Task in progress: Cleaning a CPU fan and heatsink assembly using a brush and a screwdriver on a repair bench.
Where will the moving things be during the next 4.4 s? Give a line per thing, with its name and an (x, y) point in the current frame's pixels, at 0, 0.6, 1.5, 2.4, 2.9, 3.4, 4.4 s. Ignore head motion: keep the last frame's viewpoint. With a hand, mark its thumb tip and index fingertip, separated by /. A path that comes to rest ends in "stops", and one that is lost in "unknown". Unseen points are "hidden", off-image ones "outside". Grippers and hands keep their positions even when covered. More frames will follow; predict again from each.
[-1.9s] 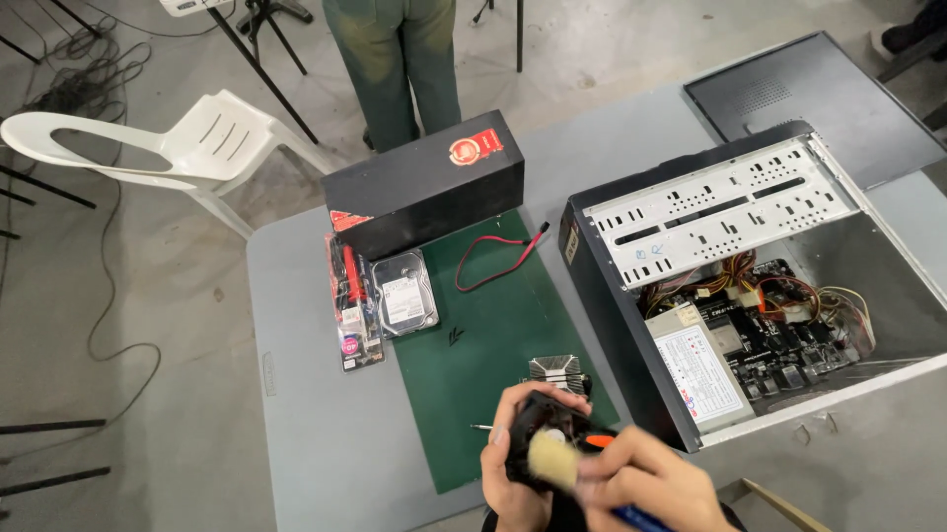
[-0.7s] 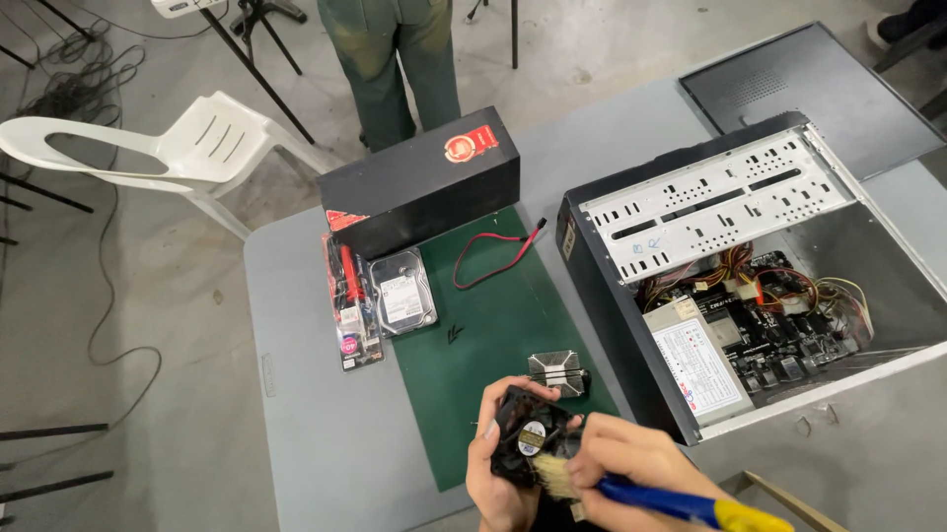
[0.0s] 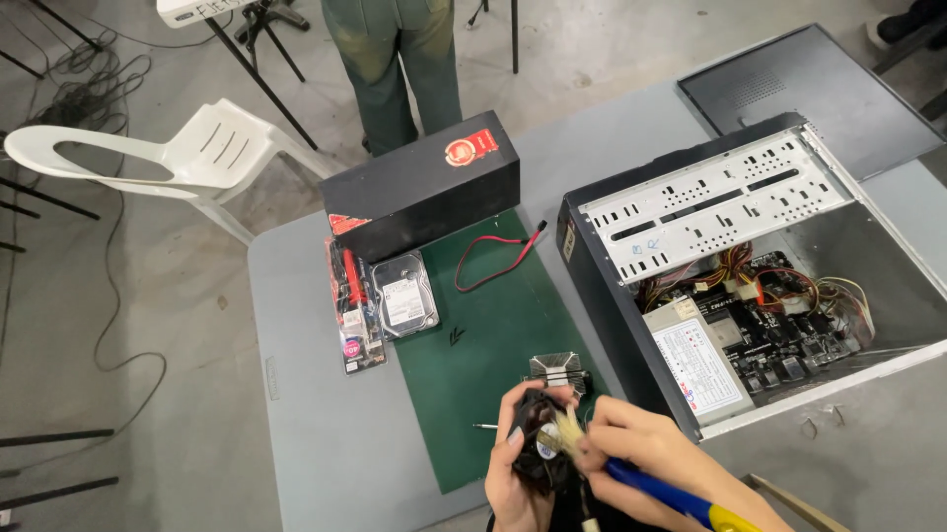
black CPU fan: (545, 440) (560, 416) (537, 445) (538, 439) (534, 440) (537, 434) (544, 440)
brush with blue and yellow handle: (651, 483) (657, 430) (661, 460) (645, 464) (642, 477) (651, 502) (699, 510)
left hand: (522, 438)/(540, 383) (547, 428)/(545, 388) (498, 427)/(533, 389) (501, 429)/(535, 385) (495, 430)/(534, 390) (498, 434)/(532, 375) (511, 430)/(547, 378)
right hand: (594, 480)/(588, 466) (595, 430)/(587, 428) (597, 430)/(603, 414) (590, 442)/(586, 416) (589, 461)/(599, 448) (578, 495)/(573, 484) (600, 531)/(620, 527)

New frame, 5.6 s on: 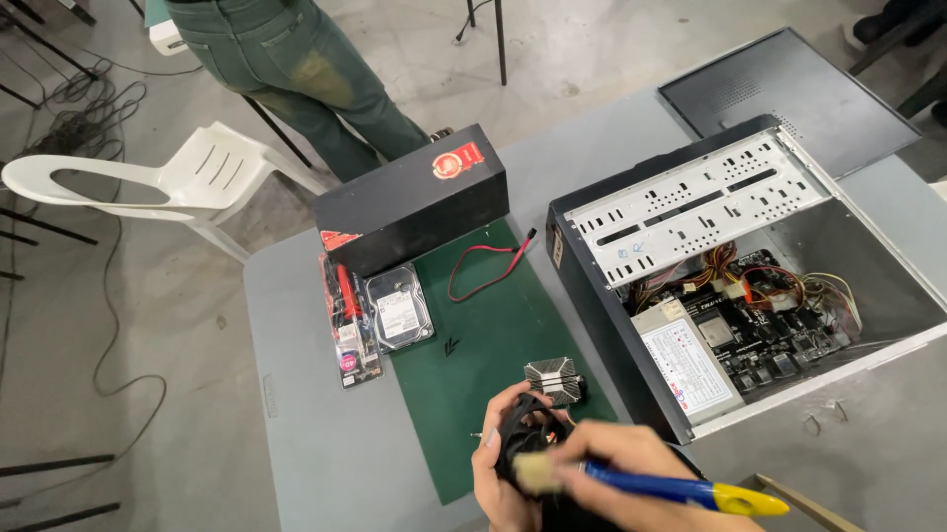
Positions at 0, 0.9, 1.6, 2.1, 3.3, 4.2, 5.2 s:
black CPU fan: (530, 440) (529, 440) (527, 435) (518, 441) (511, 462) (506, 452) (527, 441)
brush with blue and yellow handle: (651, 486) (610, 495) (646, 493) (655, 478) (642, 492) (635, 506) (649, 478)
left hand: (497, 437)/(526, 386) (494, 430)/(521, 380) (489, 431)/(517, 380) (524, 453)/(522, 382) (532, 479)/(518, 406) (520, 459)/(504, 395) (488, 423)/(526, 378)
right hand: (569, 482)/(562, 474) (561, 490)/(560, 468) (564, 494)/(555, 491) (574, 450)/(565, 438) (581, 471)/(572, 458) (569, 497)/(570, 493) (581, 459)/(574, 445)

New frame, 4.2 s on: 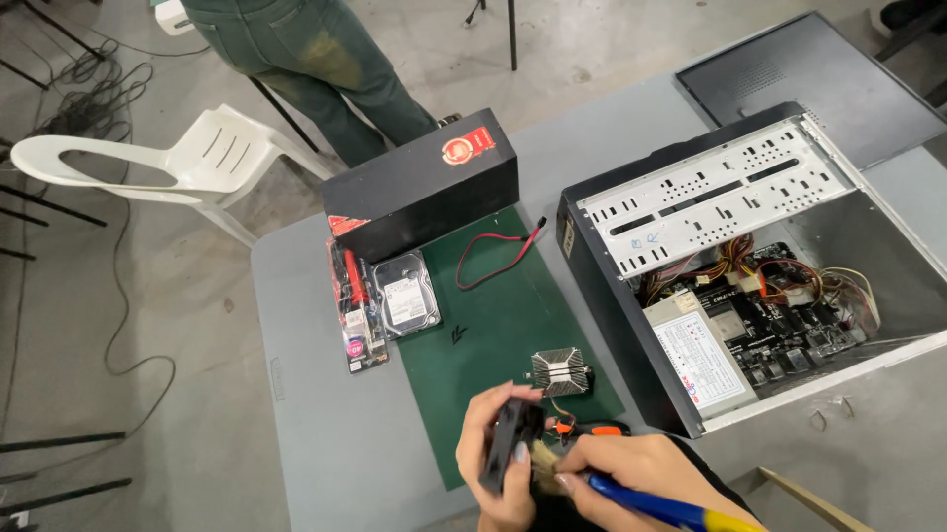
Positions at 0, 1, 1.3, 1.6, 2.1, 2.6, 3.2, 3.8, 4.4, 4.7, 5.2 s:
black CPU fan: (512, 445) (533, 433) (546, 436) (553, 438) (572, 489) (582, 462) (539, 421) (515, 425) (500, 441) (503, 446) (497, 450)
brush with blue and yellow handle: (642, 501) (657, 474) (667, 520) (687, 520) (716, 470) (724, 504) (647, 508) (668, 465) (662, 496) outside outside
left hand: (526, 452)/(511, 387) (493, 415)/(533, 369) (506, 424)/(542, 374) (512, 445)/(556, 383) (544, 495)/(591, 414) (557, 481)/(585, 413) (489, 402)/(532, 365) (464, 417)/(504, 371) (508, 449)/(453, 435) (477, 451)/(449, 450) (465, 457)/(434, 451)
right hand: (575, 490)/(576, 486) (588, 453)/(581, 439) (580, 521)/(576, 511) (587, 517)/(578, 509) (611, 441)/(612, 455) (617, 506)/(609, 501) (590, 487)/(585, 478) (620, 427)/(615, 413) (598, 473)/(599, 469) outside outside

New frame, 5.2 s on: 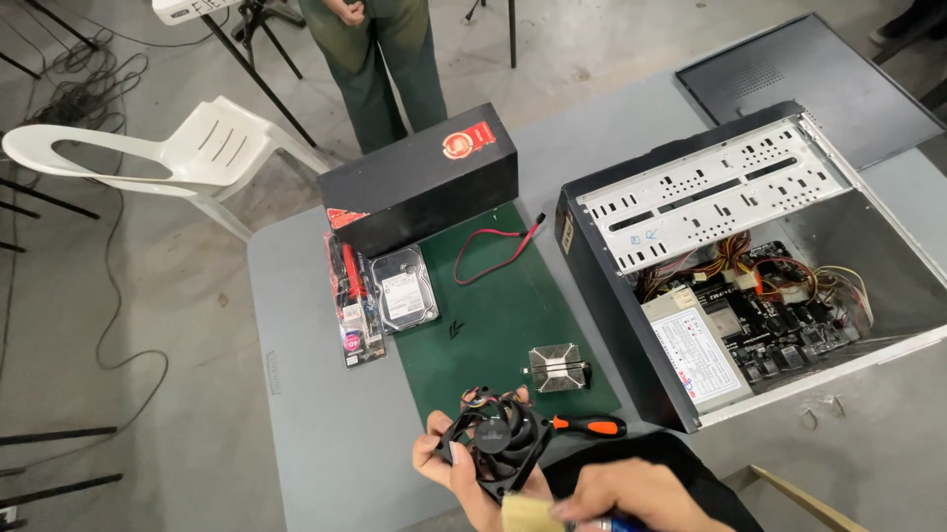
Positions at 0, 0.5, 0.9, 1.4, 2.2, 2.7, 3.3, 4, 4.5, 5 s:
black CPU fan: (496, 440) (497, 410) (529, 428) (527, 429) (540, 427) (541, 429) (540, 430) (539, 433) (541, 431) (546, 425)
brush with blue and yellow handle: (607, 525) (691, 464) (639, 477) (611, 468) (666, 502) (647, 464) (660, 472) (654, 463) (660, 489) (667, 496)
left hand: (464, 447)/(432, 440) (444, 390)/(488, 355) (488, 401)/(548, 375) (499, 408)/(537, 376) (508, 416)/(549, 379) (505, 407)/(546, 372) (507, 410)/(547, 372) (502, 410)/(542, 371) (506, 412)/(549, 373) (513, 410)/(557, 375)
right hand: outside/(577, 523) (606, 430)/(594, 411) (566, 457)/(565, 444) (566, 440)/(568, 424) (577, 499)/(569, 486) (585, 427)/(582, 412) (596, 441)/(596, 436) (606, 426)/(607, 410) (590, 473)/(589, 465) (580, 479)/(570, 463)

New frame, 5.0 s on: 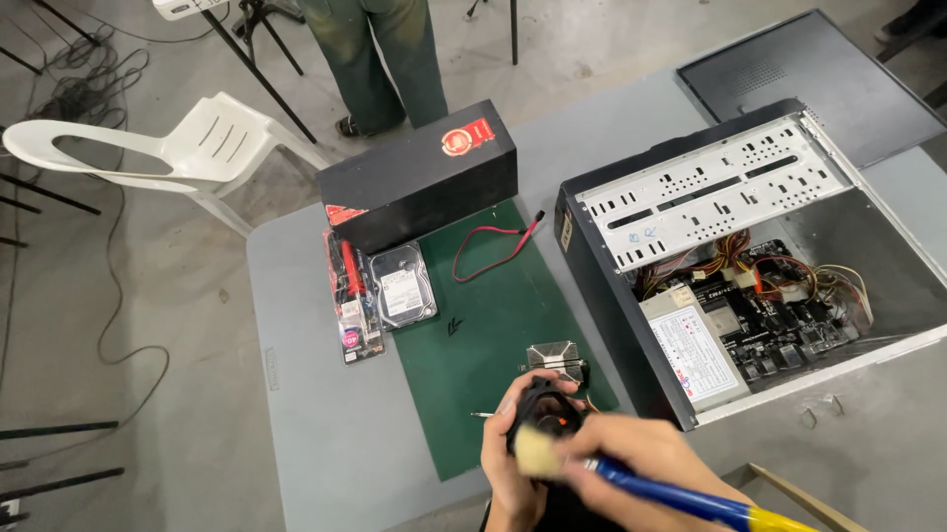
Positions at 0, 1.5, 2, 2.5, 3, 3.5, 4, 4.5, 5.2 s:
black CPU fan: (543, 423) (531, 422) (534, 429) (560, 451) (529, 417) (510, 414) (520, 420) (531, 429) (538, 430)
brush with blue and yellow handle: (663, 494) (658, 475) (669, 444) (680, 474) (653, 496) (658, 462) (639, 485) (650, 449) (641, 485)
left hand: (510, 408)/(554, 372) (490, 403)/(550, 364) (499, 418)/(556, 375) (545, 503)/(565, 404) (487, 391)/(533, 365) (472, 393)/(506, 359) (501, 431)/(485, 387) (501, 416)/(506, 363) (502, 417)/(536, 383)
right hand: (576, 476)/(566, 460) (585, 454)/(580, 439) (605, 402)/(606, 389) (583, 472)/(587, 475) (579, 477)/(572, 468) (588, 427)/(582, 414) (571, 470)/(561, 453) (596, 414)/(596, 393) (580, 478)/(580, 461)

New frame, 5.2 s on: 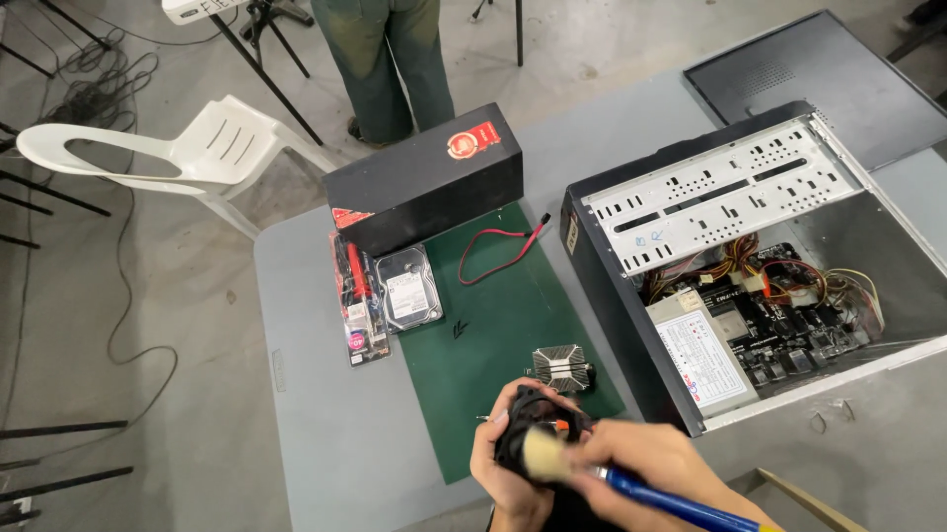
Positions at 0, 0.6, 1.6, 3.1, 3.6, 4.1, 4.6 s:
black CPU fan: (539, 434) (536, 422) (518, 441) (510, 392) (538, 402) (540, 401) (536, 408)
brush with blue and yellow handle: (642, 492) (690, 446) (673, 467) (728, 428) (647, 446) (644, 439) (690, 454)
left hand: (503, 421)/(537, 387) (480, 402)/(540, 359) (509, 404)/(505, 413) (486, 395)/(493, 371) (517, 399)/(527, 388) (511, 401)/(527, 382) (556, 423)/(542, 383)
right hand: (580, 483)/(581, 467) (618, 400)/(615, 386) (580, 452)/(582, 457) (703, 380)/(704, 367) (587, 402)/(587, 389) (583, 404)/(583, 392) (605, 414)/(593, 401)

